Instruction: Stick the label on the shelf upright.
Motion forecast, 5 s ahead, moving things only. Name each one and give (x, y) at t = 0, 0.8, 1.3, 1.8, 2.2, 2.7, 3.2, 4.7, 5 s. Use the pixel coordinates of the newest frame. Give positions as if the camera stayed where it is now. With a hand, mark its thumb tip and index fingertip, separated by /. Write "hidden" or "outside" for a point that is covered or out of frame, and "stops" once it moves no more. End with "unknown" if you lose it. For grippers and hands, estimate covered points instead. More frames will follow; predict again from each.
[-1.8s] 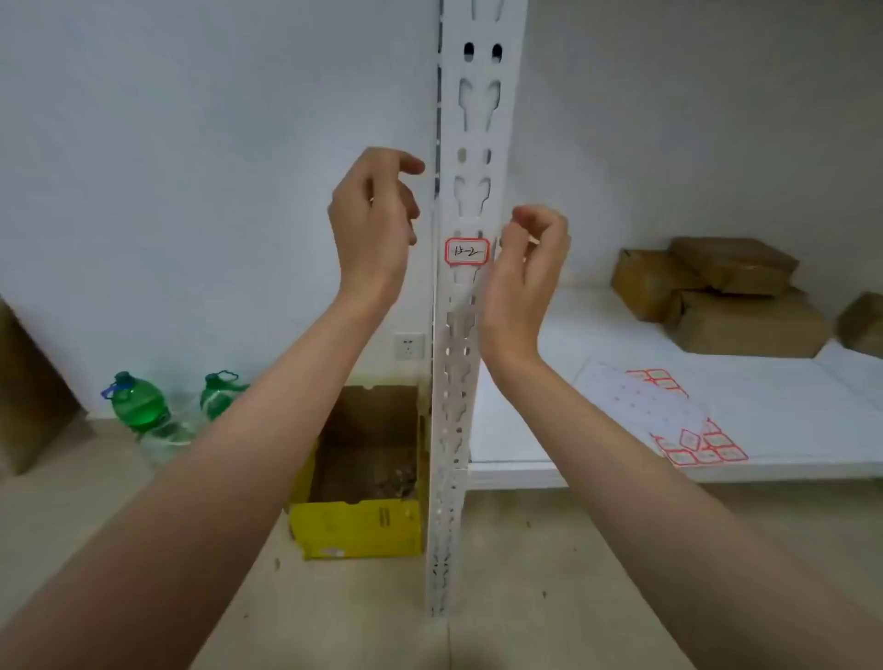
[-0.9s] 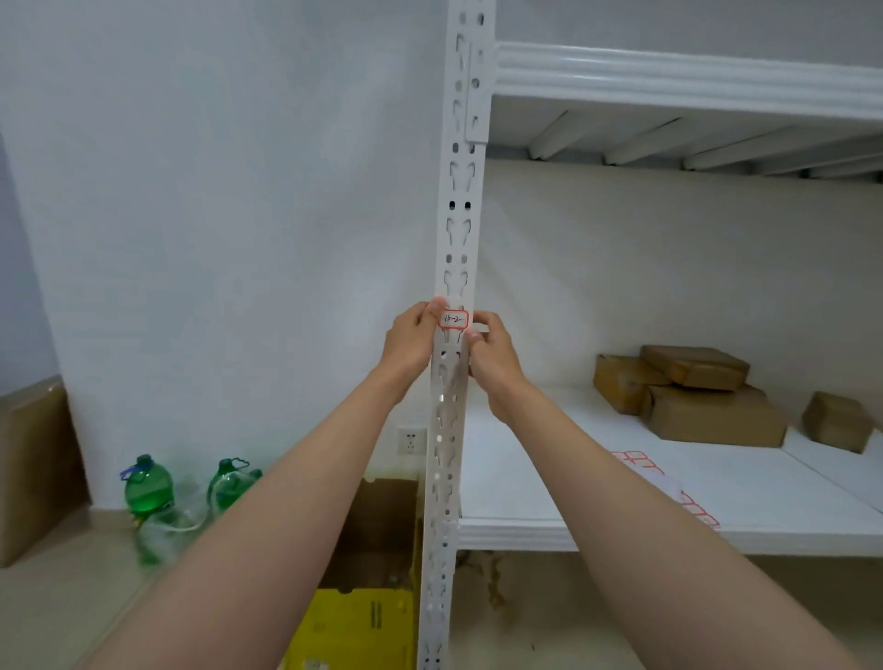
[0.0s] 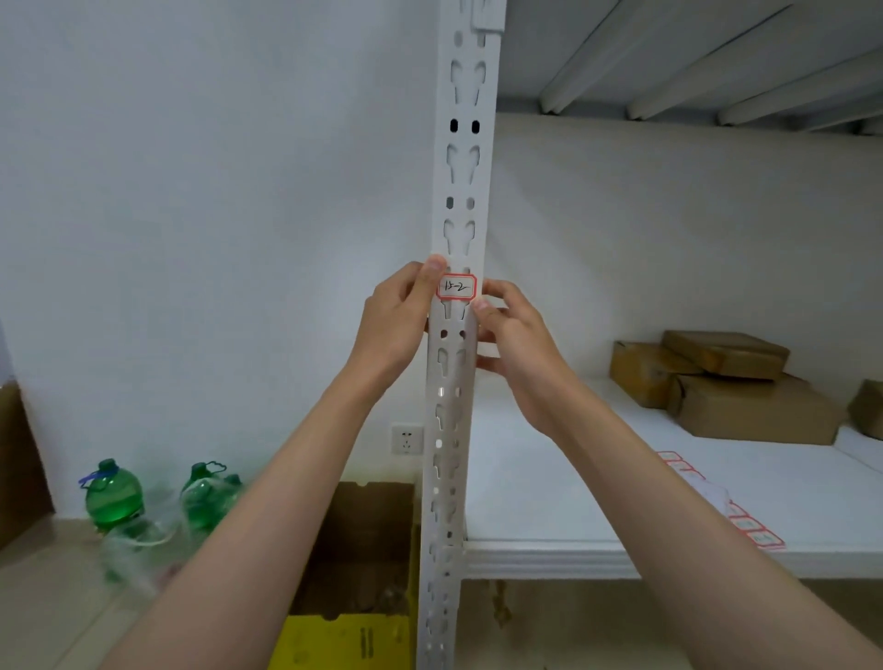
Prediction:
left hand: (437, 253)/(454, 289) (472, 269)/(461, 267) (472, 261)/(462, 265) (474, 265)/(465, 268) (467, 262)/(464, 263) (472, 267)/(465, 268) (474, 270)/(469, 270) (452, 273)/(468, 283) (459, 267)/(472, 278)
right hand: (480, 296)/(465, 286) (474, 289)/(449, 282) (470, 279)/(441, 285) (482, 280)/(443, 280) (482, 282)/(444, 285) (481, 281)/(444, 281) (481, 282)/(443, 281) (489, 279)/(494, 271) (474, 276)/(480, 270)

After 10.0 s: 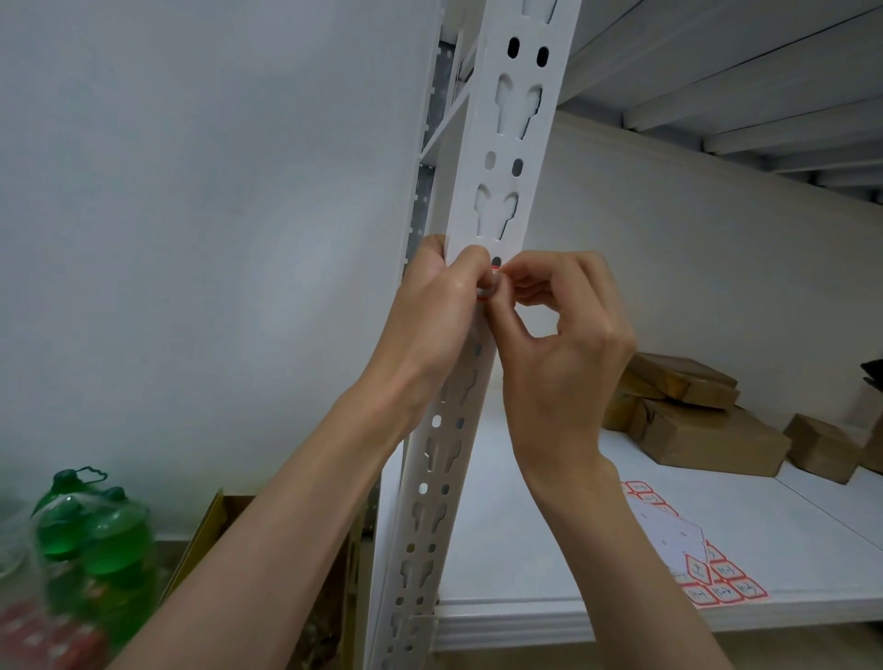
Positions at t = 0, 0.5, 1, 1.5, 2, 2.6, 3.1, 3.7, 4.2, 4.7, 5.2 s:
red-bordered white label: (484, 283) (486, 285) (483, 281) (484, 282) (486, 280) (481, 281) (484, 283) (485, 284) (486, 284) (471, 278) (465, 272)
left hand: (486, 265)/(494, 261) (484, 260)/(494, 260) (493, 243)/(501, 270) (492, 236)/(501, 269) (490, 237)/(505, 266) (476, 246)/(489, 277) (470, 244)/(479, 274) (486, 252)/(487, 269) (491, 244)/(490, 270) (501, 255)/(492, 246) (496, 267)/(497, 258)
right hand: (504, 274)/(510, 272) (507, 271)/(514, 269) (502, 273)/(507, 270) (502, 262)/(508, 266) (500, 265)/(500, 271) (499, 252)/(519, 250) (506, 263)/(510, 261) (491, 262)/(498, 267) (478, 272)/(504, 271) (525, 275)/(486, 266) (499, 268)/(449, 270)

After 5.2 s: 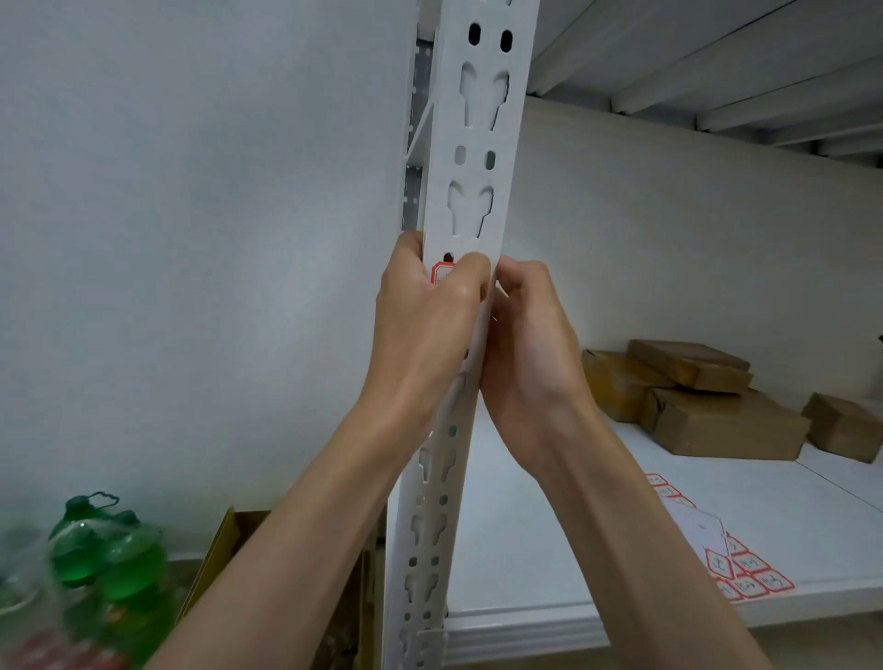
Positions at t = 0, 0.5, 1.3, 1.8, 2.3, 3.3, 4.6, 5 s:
red-bordered white label: (446, 273) (474, 288) (459, 285) stops
left hand: (478, 266)/(479, 257) (481, 268)/(482, 256) (462, 265)/(461, 281) (457, 234)/(474, 267) (465, 263)/(473, 269) (462, 256)/(470, 274) (454, 257)/(473, 266) (462, 255)/(476, 274)
right hand: (481, 267)/(429, 273) (484, 267)/(436, 278) (471, 252)/(458, 281) (502, 262)/(458, 276) (477, 254)/(459, 285) (501, 255)/(500, 251) (480, 250)/(500, 226) (479, 254)/(461, 265)

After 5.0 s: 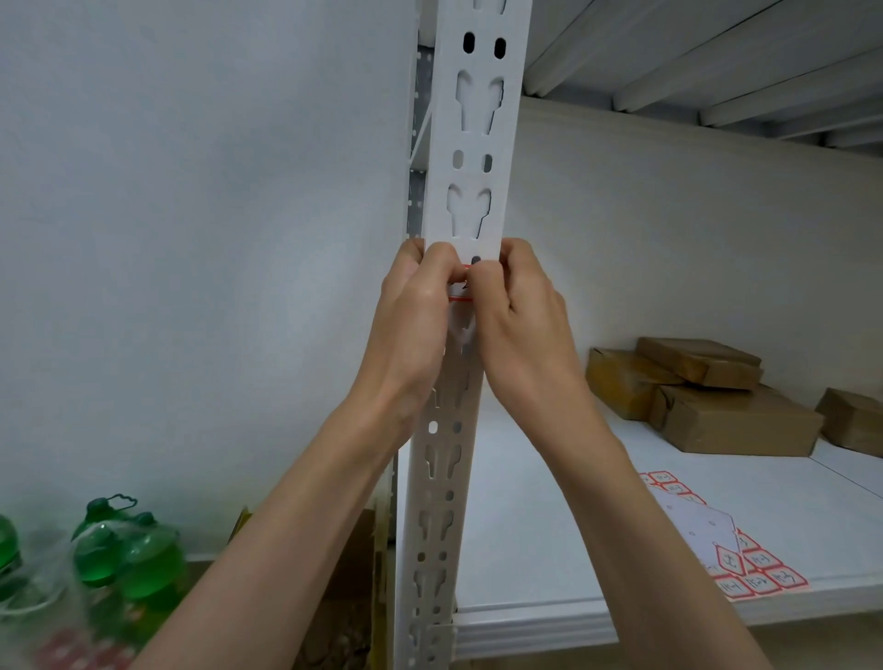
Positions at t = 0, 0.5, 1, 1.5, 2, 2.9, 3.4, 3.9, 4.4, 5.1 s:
left hand: (462, 255)/(476, 274) (464, 259)/(466, 280) (461, 263)/(467, 279) (463, 265)/(467, 280) (458, 266)/(466, 278) (455, 252)/(462, 270) (459, 261)/(466, 270) (459, 260)/(467, 269) (457, 250)/(465, 273) (458, 255)/(456, 282)
right hand: (479, 254)/(461, 265) (480, 256)/(464, 268) (491, 251)/(472, 274) (487, 251)/(469, 275) (490, 255)/(469, 273) (525, 298)/(513, 289) (506, 424)/(502, 430) (533, 401)/(516, 399) (487, 251)/(461, 260) (475, 269)/(452, 278)

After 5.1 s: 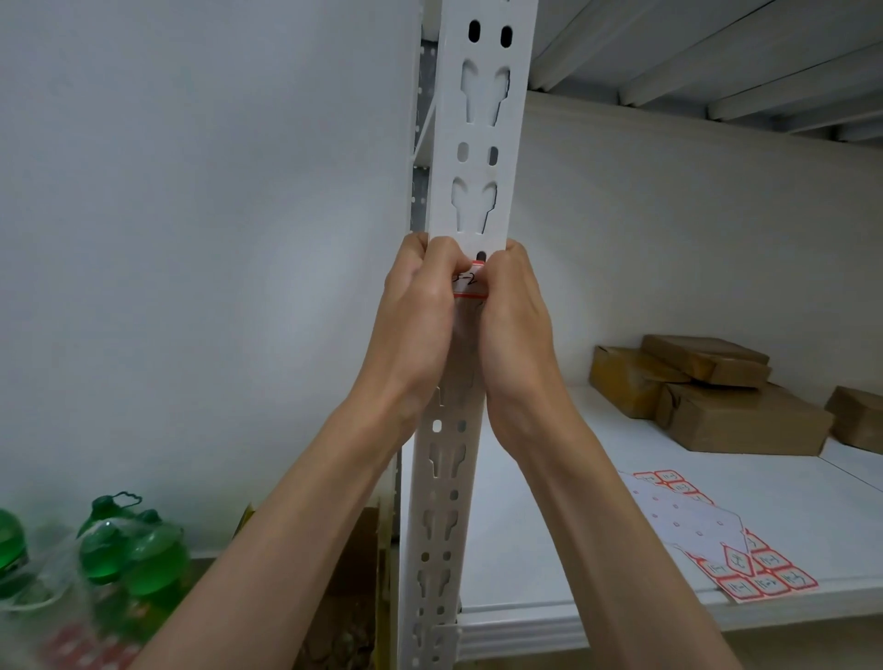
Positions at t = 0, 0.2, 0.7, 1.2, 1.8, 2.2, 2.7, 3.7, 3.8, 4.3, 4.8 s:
red-bordered white label: (468, 279) (468, 280) (469, 279) (468, 279) (471, 280) (458, 276) (450, 268) (464, 278) stops
left hand: (463, 251)/(461, 278) (471, 258)/(463, 279) (467, 254)/(471, 278) (461, 237)/(481, 270) (470, 243)/(463, 257) (491, 247)/(459, 240) (485, 236)/(471, 237) (445, 232)/(468, 272) (451, 231)/(468, 271) (458, 234)/(458, 270) (455, 228)/(470, 265)
right hand: (480, 264)/(457, 274) (472, 269)/(448, 272) (474, 253)/(445, 267) (491, 247)/(454, 246) (484, 249)/(447, 243) (487, 246)/(435, 234) (478, 246)/(436, 241) (467, 271)/(488, 249) (475, 265)/(488, 249) (484, 258)/(483, 262) (526, 250)/(549, 267)

